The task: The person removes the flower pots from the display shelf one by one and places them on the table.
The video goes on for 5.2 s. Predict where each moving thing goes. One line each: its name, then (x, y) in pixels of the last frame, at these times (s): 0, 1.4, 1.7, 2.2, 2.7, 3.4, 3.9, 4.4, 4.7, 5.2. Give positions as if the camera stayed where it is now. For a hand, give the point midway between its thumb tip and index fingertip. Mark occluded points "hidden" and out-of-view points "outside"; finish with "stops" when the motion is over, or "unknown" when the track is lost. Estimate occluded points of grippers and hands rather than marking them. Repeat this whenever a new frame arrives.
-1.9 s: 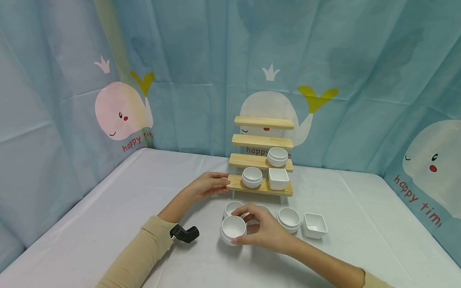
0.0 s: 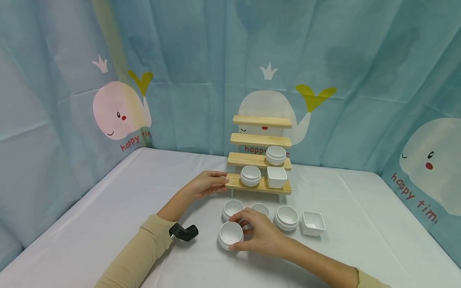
right hand: (225, 238) (229, 229) (232, 224) (235, 218) (239, 212) (249, 198) (258, 188) (268, 179) (275, 172) (282, 166)

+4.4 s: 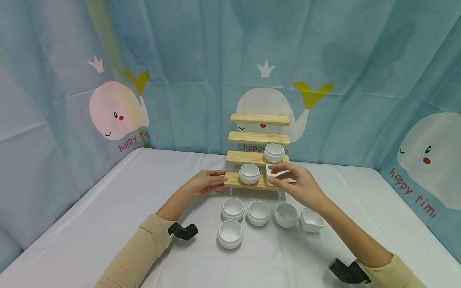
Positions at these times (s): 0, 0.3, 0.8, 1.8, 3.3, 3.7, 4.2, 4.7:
right hand: (267, 177) (273, 170) (281, 164) (286, 153) (274, 148) stops

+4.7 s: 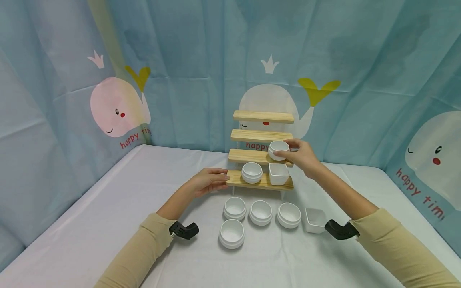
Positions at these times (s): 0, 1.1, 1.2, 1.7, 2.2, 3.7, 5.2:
round white flower pot: (279, 150) (280, 152) (280, 153) (280, 156) (281, 160) (278, 183) (269, 212)
right hand: (275, 147) (277, 149) (277, 150) (277, 153) (278, 157) (275, 183) (265, 213)

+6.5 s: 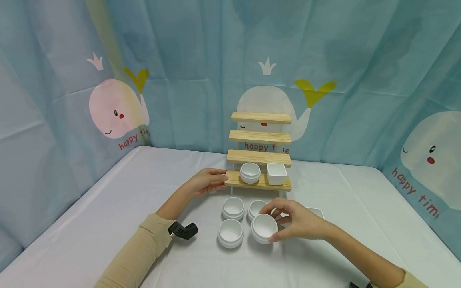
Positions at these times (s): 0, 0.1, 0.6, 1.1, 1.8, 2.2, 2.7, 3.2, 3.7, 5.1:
right hand: (260, 230) (261, 231) (260, 236) (259, 237) (258, 237) (258, 237) (261, 229) (263, 221) (265, 215) (263, 189)

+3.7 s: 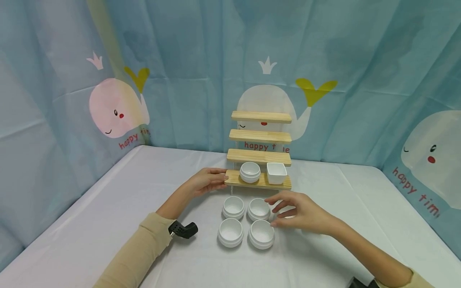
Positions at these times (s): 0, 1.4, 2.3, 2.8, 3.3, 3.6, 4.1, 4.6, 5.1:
right hand: (265, 215) (263, 188) (256, 174) (252, 167) (247, 163) (245, 161) (245, 164) (243, 169) (240, 171)

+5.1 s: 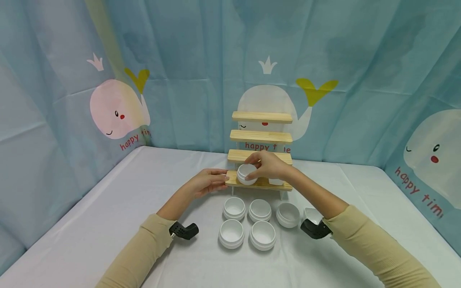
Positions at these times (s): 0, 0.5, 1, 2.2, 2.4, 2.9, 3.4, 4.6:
round white flower pot: (247, 174) (246, 175) (244, 174) (244, 173) (244, 174) (245, 177) (250, 179) (268, 190)
right hand: (241, 172) (238, 172) (235, 172) (235, 170) (235, 171) (237, 174) (242, 176) (260, 188)

